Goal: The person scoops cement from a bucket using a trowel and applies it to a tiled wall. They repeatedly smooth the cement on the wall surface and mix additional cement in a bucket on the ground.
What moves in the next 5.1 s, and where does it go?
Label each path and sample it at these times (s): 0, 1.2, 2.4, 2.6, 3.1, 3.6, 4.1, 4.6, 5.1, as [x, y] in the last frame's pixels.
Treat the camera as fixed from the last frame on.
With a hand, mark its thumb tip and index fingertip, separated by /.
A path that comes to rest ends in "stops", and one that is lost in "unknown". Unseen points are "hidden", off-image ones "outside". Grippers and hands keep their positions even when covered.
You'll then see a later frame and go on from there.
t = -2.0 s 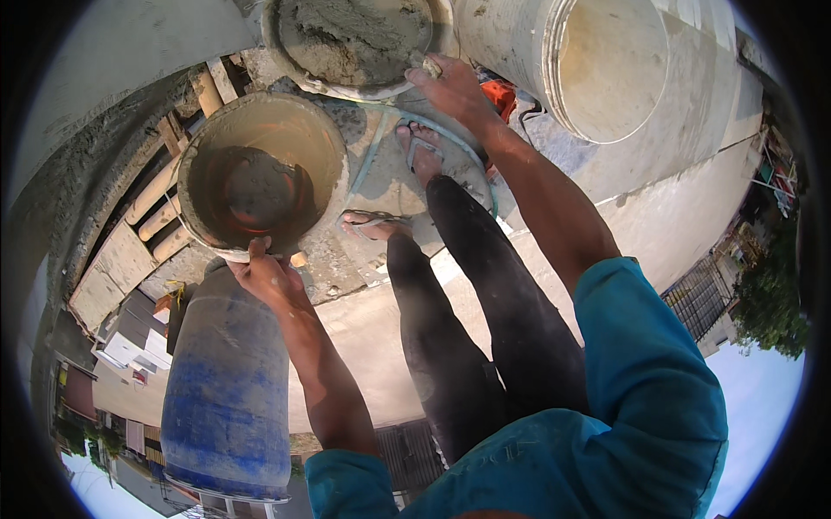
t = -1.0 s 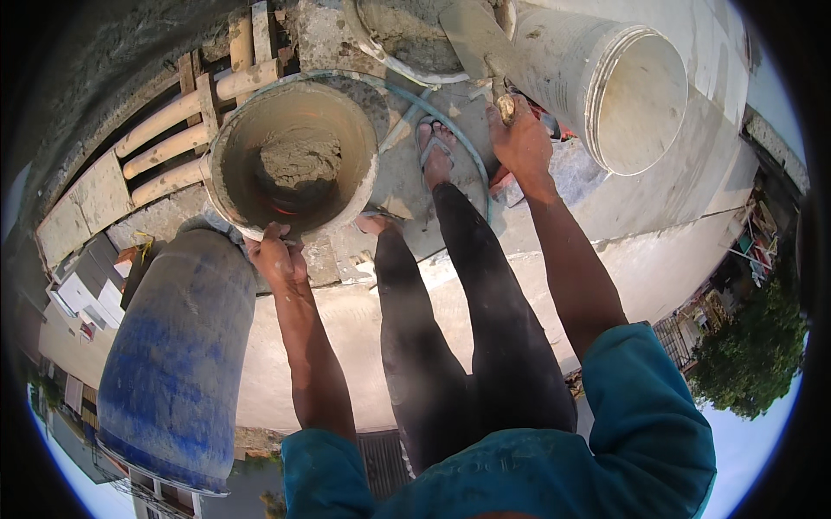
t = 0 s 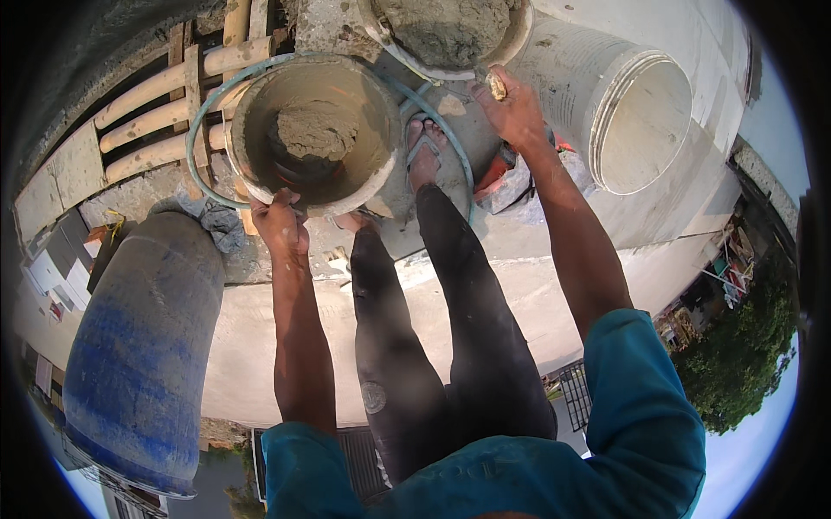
cement-coated mixing bucket: [316, 135] [336, 125] [336, 125] [336, 125] [336, 125] [339, 122] [341, 133] [329, 149] [333, 138]
wooden-handled trowel: [488, 75] [377, 163] [377, 163] [377, 163] [377, 163] [377, 163] [374, 148] [335, 121] [352, 162]
yellow-rimmed plastic cup: hidden [570, 92] [476, 106] [378, 125] [390, 170] [630, 122] hidden hidden hidden
left hand: [289, 190]/[272, 177] [274, 289]/[279, 289] [310, 307]/[316, 307] [318, 303]/[322, 303] [322, 223]/[315, 216] [317, 154]/[313, 146] [329, 168]/[325, 156] [325, 175]/[322, 157] [312, 161]/[306, 135]
right hand: [469, 90]/[484, 78] [581, 101]/[576, 91] [486, 144]/[484, 127] [387, 150]/[388, 132] [358, 157]/[376, 131] [643, 128]/[656, 116] [395, 174]/[403, 144] [348, 107]/[364, 86] [387, 158]/[390, 150]

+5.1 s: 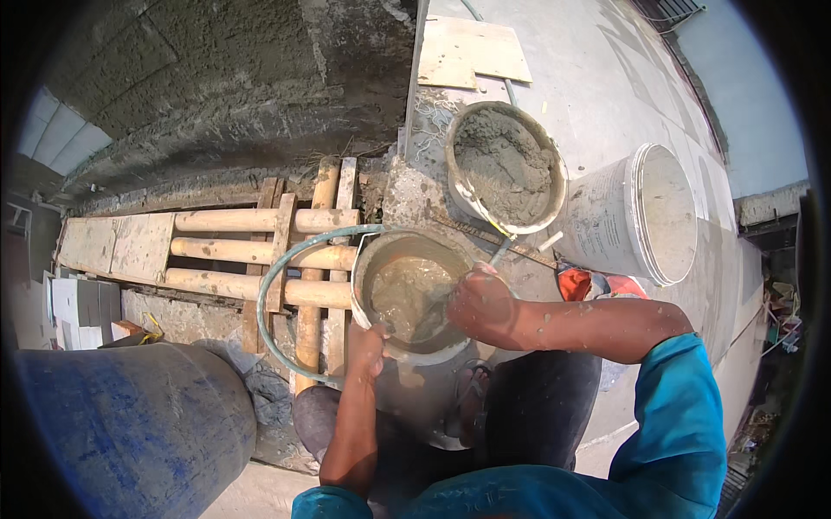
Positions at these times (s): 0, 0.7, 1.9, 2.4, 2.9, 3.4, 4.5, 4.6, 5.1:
wooden-handled trowel: [439, 311] [440, 261] [414, 294] [406, 283] [404, 252] [414, 250] [371, 289] [381, 264] [461, 298]
left hand: [386, 328]/[379, 305] [368, 307]/[371, 305] [352, 294]/[361, 282] [354, 291]/[356, 283] [356, 285]/[357, 276] [359, 286]/[356, 281] [354, 275]/[366, 267] [353, 281]/[368, 269] [360, 294]/[370, 283]
right hand: [468, 312]/[470, 306] [420, 229]/[427, 236] [401, 275]/[408, 272] [385, 270]/[391, 266] [382, 233]/[389, 233] [387, 236]/[398, 239] [412, 252]/[380, 260] [407, 242]/[379, 243] [460, 289]/[485, 293]

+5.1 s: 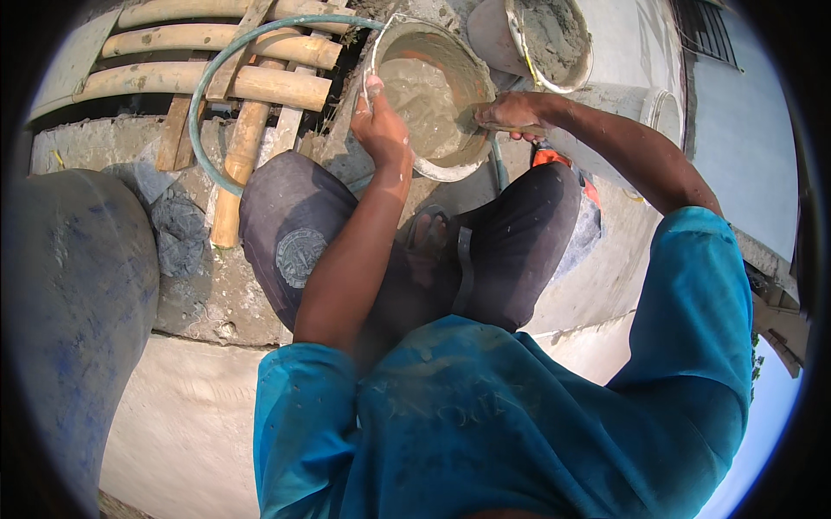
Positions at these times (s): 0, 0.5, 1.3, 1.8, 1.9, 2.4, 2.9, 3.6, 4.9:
wooden-handled trowel: [478, 123] [463, 121] [460, 112] [450, 46] [415, 54] [447, 65] [471, 103] [460, 134] [433, 77]
right hand: [471, 118]/[491, 134] [465, 134]/[476, 113] [459, 123]/[475, 105] [466, 43]/[471, 32] [423, 57]/[426, 50] [466, 75]/[469, 59] [489, 108]/[495, 96] [455, 135]/[466, 119] [449, 86]/[445, 75]

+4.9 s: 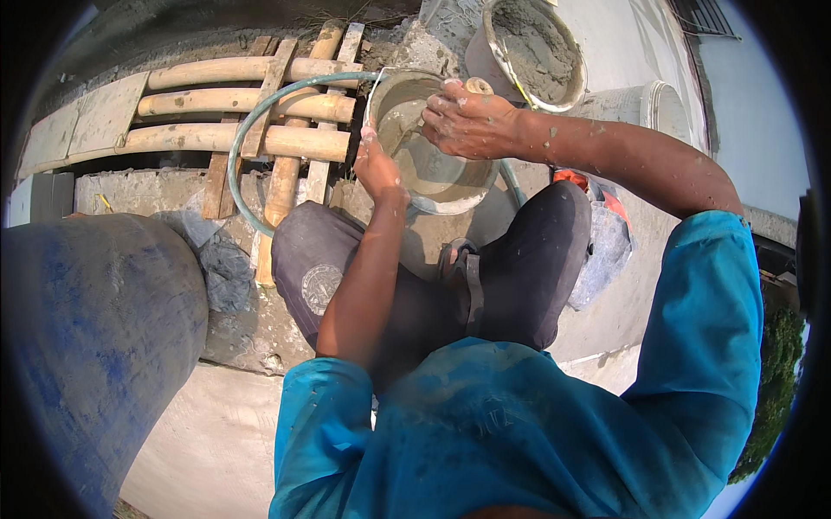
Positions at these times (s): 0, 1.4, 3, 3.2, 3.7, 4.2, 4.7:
cement-coated mixing bucket: [431, 145] [427, 141] [401, 147] [398, 142] [419, 150] [420, 140] [422, 132]
wooden-handled trowel: [423, 122] [460, 162] [466, 160] stops
left hand: [364, 128]/[374, 131] [382, 136]/[371, 137] [348, 135]/[349, 136] [341, 130]/[350, 132] [364, 141]/[353, 144] [367, 129]/[360, 135] [367, 117]/[362, 120]
right hand: [446, 125]/[442, 115] [467, 163]/[477, 148] [641, 115]/[640, 110] [613, 128]/[618, 116] [577, 131]/[583, 126] [585, 130]/[583, 135] [695, 112]/[680, 106]

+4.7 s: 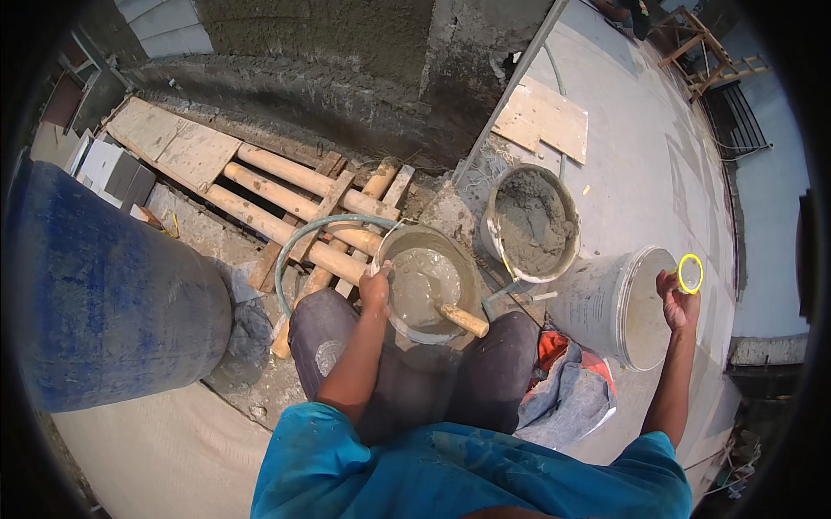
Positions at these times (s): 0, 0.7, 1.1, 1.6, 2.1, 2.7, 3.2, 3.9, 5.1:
cement-coated mixing bucket: [426, 284] [425, 289] [424, 287] [425, 288] [424, 291] [413, 300] [415, 299] stops
wooden-handled trowel: [444, 308] [444, 308] [444, 308] [444, 308] [444, 293] [484, 272] [476, 271] [439, 260] [473, 254]
yellow-rimmed plastic cup: [688, 274] [482, 251] [553, 234] [641, 269] hidden hidden hidden hidden hidden
left hand: [386, 262]/[384, 262] [390, 265]/[387, 263] [387, 264]/[383, 260] [389, 266]/[383, 261] [391, 277]/[363, 266] [370, 298]/[343, 283] [382, 331]/[359, 303] [387, 332]/[372, 305] [386, 295]/[382, 297]
right hand: [686, 273]/[672, 269] [491, 240]/[508, 239] [565, 235]/[545, 225] [625, 267]/[647, 259] [470, 319]/[471, 304] [485, 304]/[494, 299] [485, 293]/[491, 295] [460, 287]/[467, 275] [536, 281]/[533, 264]

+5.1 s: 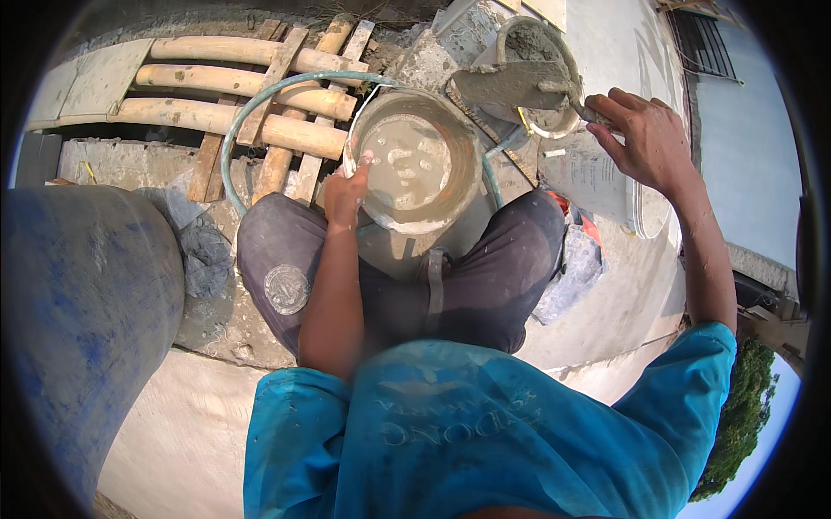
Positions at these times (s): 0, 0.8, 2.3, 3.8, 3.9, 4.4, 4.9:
cement-coated mixing bucket: [413, 161] [423, 156] [414, 152] [411, 151] [405, 146] [408, 152] [405, 153]
wooden-handled trowel: [539, 88] [457, 176] [463, 171] [451, 124] [453, 123] [466, 157] [447, 181]
left hand: [373, 161]/[362, 166] [390, 172]/[383, 156] [377, 174]/[375, 159] [375, 169]/[374, 148] [366, 168]/[367, 148] [372, 172]/[372, 150] [373, 177]/[368, 161]
right hand: [597, 128]/[591, 110] [460, 185]/[469, 191] [463, 168]/[474, 168] [439, 141]/[444, 135] [443, 148]/[446, 142] [465, 173]/[472, 167] [445, 183]/[453, 178]

